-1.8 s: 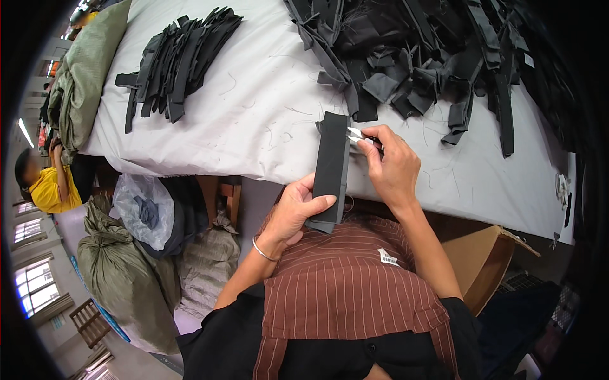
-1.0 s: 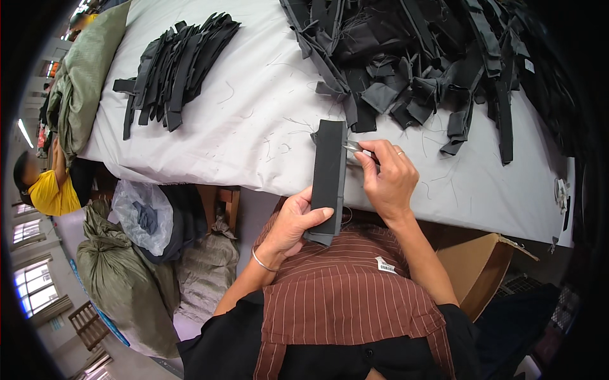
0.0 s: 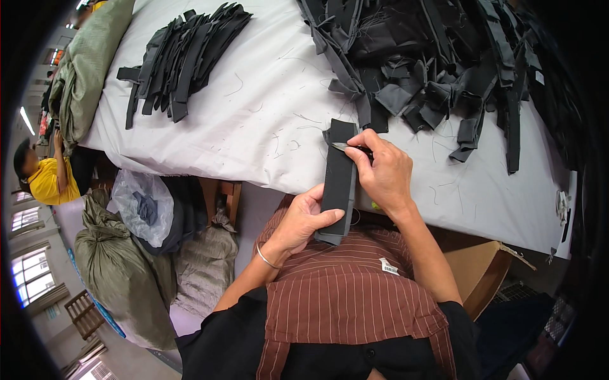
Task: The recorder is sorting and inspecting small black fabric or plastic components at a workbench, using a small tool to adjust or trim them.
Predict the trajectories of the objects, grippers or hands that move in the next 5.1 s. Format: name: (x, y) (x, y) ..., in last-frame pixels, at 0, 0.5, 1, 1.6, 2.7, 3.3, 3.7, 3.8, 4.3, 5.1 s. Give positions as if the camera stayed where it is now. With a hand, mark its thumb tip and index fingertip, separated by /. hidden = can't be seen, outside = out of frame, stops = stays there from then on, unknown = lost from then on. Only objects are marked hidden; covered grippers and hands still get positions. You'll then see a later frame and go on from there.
black sewn fabric strip: (339, 180) (329, 170) (334, 176) (330, 179) (345, 187) (335, 179) (328, 177) (329, 177) (334, 184) (339, 178)
thread snips with green ribbon: (353, 150) (356, 190) (342, 197) (364, 211) (402, 154) (368, 186) (380, 184) (371, 190) (362, 197) (355, 191)
left hand: (342, 213)/(346, 190) (337, 212)/(340, 181) (338, 218)/(342, 198) (338, 225)/(342, 180) (327, 211)/(332, 203) (325, 193)/(330, 187) (318, 185)/(324, 178) (318, 184)/(325, 177) (322, 190)/(329, 185) (325, 203)/(312, 199)
right hand: (349, 149)/(357, 146) (356, 188)/(361, 183) (342, 199)/(347, 193) (352, 212)/(346, 192) (377, 159)/(379, 160) (358, 187)/(364, 176) (372, 189)/(372, 176) (366, 192)/(369, 182) (356, 199)/(364, 194) (352, 194)/(357, 186)

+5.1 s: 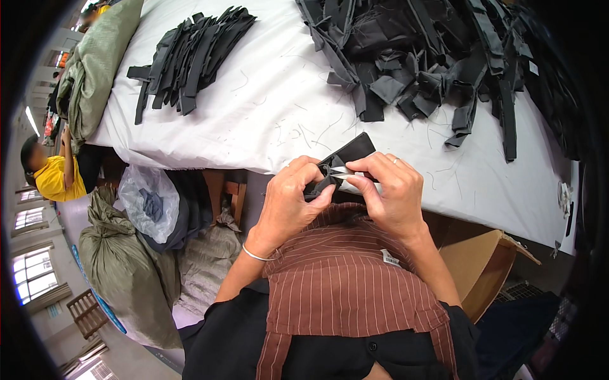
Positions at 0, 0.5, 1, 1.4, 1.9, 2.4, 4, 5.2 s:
black sewn fabric strip: (338, 163) (318, 142) (324, 146) (324, 146) (326, 144) (322, 145) (332, 145) (325, 149)
thread snips with green ribbon: (353, 174) (359, 165) (359, 165) (353, 166) (354, 163) (350, 168) (350, 166) (339, 168)
left hand: (325, 188)/(313, 184) (311, 173)/(302, 175) (326, 173)/(313, 170) (325, 175)/(313, 174) (327, 172)/(316, 171) (312, 177)/(312, 171) (322, 178)/(309, 181) (312, 182)/(307, 184)
right hand: (350, 177)/(355, 169) (353, 169)/(358, 164) (353, 168)/(356, 160) (346, 168)/(351, 160) (348, 163)/(354, 158) (345, 169)/(349, 160) (345, 167)/(350, 164) (336, 170)/(345, 168)

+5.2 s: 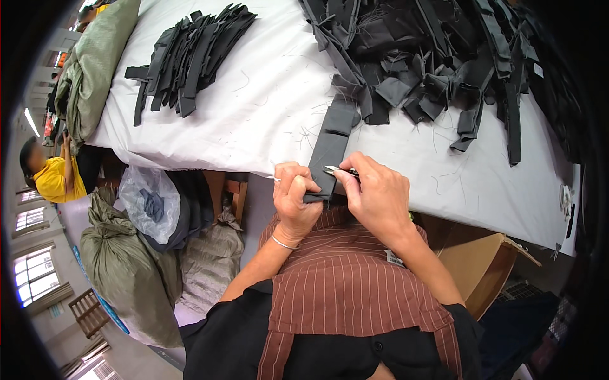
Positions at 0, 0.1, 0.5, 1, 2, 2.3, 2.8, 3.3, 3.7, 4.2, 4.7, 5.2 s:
black sewn fabric strip: (329, 152) (330, 152) (330, 153) (329, 154) (337, 148) (337, 150) (344, 161) (338, 149) (334, 150) (328, 148) (330, 150) (351, 199)
thread snips with green ribbon: (344, 172) (343, 171) (346, 177) (349, 174) (359, 185) (372, 180) (373, 218) (370, 169) (375, 194) (395, 190) (392, 189) (395, 155)
left hand: (316, 185)/(311, 188) (316, 185)/(311, 189) (319, 184)/(313, 188) (310, 178)/(329, 167) (342, 198)/(337, 150) (338, 196)/(339, 155) (335, 180)/(343, 152) (346, 175)/(350, 157) (345, 178)/(345, 155) (337, 176)/(336, 153) (332, 173)/(335, 154) (358, 169)/(347, 176)
right hand: (341, 174)/(350, 172) (337, 173)/(348, 171) (333, 173)/(344, 174) (340, 186)/(333, 159) (357, 190)/(355, 176) (365, 186)/(362, 172) (371, 211)/(355, 205) (354, 172)/(360, 167) (370, 200)/(375, 188) (384, 195)/(385, 186) (378, 193)/(383, 182) (372, 161)/(378, 166)

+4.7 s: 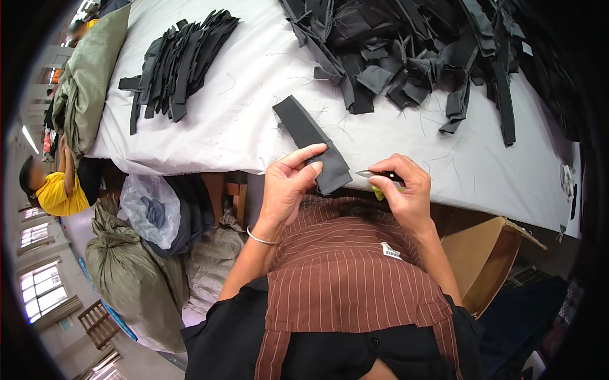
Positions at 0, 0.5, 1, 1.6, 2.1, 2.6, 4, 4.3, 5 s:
black sewn fabric strip: (314, 142) (337, 189) (331, 182) (331, 180) (332, 182) (332, 183) (334, 184) (331, 183) (329, 183)
thread snips with green ribbon: (380, 176) (377, 140) (373, 133) (371, 132) (367, 133) (356, 132) (351, 134) (371, 131) (366, 137)
left hand: (318, 165)/(321, 146) (342, 158)/(332, 166) (331, 148)/(338, 128) (329, 148)/(334, 125) (332, 149)/(336, 127) (333, 152)/(337, 135) (329, 143)/(343, 141) (323, 142)/(338, 139) (321, 142)/(336, 139)
right hand: (366, 181)/(370, 169) (354, 149)/(360, 153) (370, 139)/(370, 125) (370, 137)/(368, 126) (366, 139)/(365, 130) (359, 137)/(358, 127) (357, 136)/(355, 129) (365, 136)/(367, 128) (363, 143)/(366, 137)

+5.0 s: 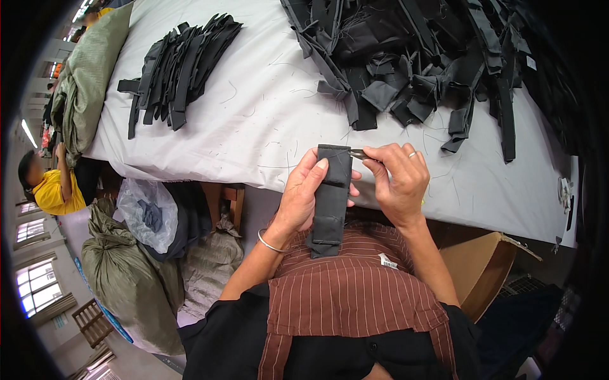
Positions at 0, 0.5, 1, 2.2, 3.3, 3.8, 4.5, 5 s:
black sewn fabric strip: (330, 199) (329, 200) (334, 193) (331, 187) (323, 160) (319, 164) (310, 160) (309, 162)
thread snips with green ribbon: (369, 155) (372, 155) (380, 142) (390, 162) (369, 187) (376, 186) (372, 184) (369, 180)
left hand: (324, 158)/(339, 154) (322, 158)/(339, 152) (315, 156)/(339, 145) (322, 206)/(348, 182) (301, 147)/(308, 141) (290, 164)/(308, 153) (313, 172)/(307, 151) (323, 179)/(320, 156)
right hand: (366, 160)/(370, 155) (363, 158)/(367, 152) (359, 135)/(361, 141) (350, 184)/(348, 167) (369, 190)/(366, 180) (365, 182)/(366, 179) (356, 189)/(356, 170) (366, 184)/(368, 172)

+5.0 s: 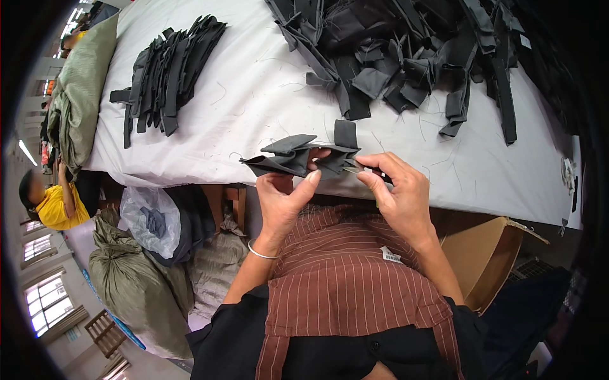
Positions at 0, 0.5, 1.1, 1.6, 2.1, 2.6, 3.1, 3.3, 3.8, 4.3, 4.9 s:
black sewn fabric strip: (303, 157) (303, 156) (302, 158) (302, 157) (305, 161) (301, 158) (320, 171) (325, 177) (321, 185) (333, 185) (326, 196)
thread snips with green ribbon: (366, 170) (363, 172) (361, 175) (362, 174) (358, 167) (355, 161) (351, 154) (364, 146) (364, 159) (356, 154) (379, 144)
left hand: (317, 172)/(314, 149) (318, 172)/(316, 159) (317, 174)/(317, 162) (316, 174)/(311, 150) (315, 180)/(312, 171) (315, 174)/(312, 155) (316, 163)/(302, 156) (319, 166)/(309, 152) (310, 167)/(320, 146) (332, 173)/(322, 138) (326, 177)/(335, 157)
right hand: (363, 175)/(364, 162) (364, 174)/(368, 169) (357, 178)/(363, 171) (356, 176)/(360, 169) (346, 176)/(343, 170) (348, 176)/(346, 171) (358, 159)/(354, 147) (362, 151)/(359, 143) (361, 162)/(359, 152) (365, 156)/(362, 144) (378, 145)/(374, 135)

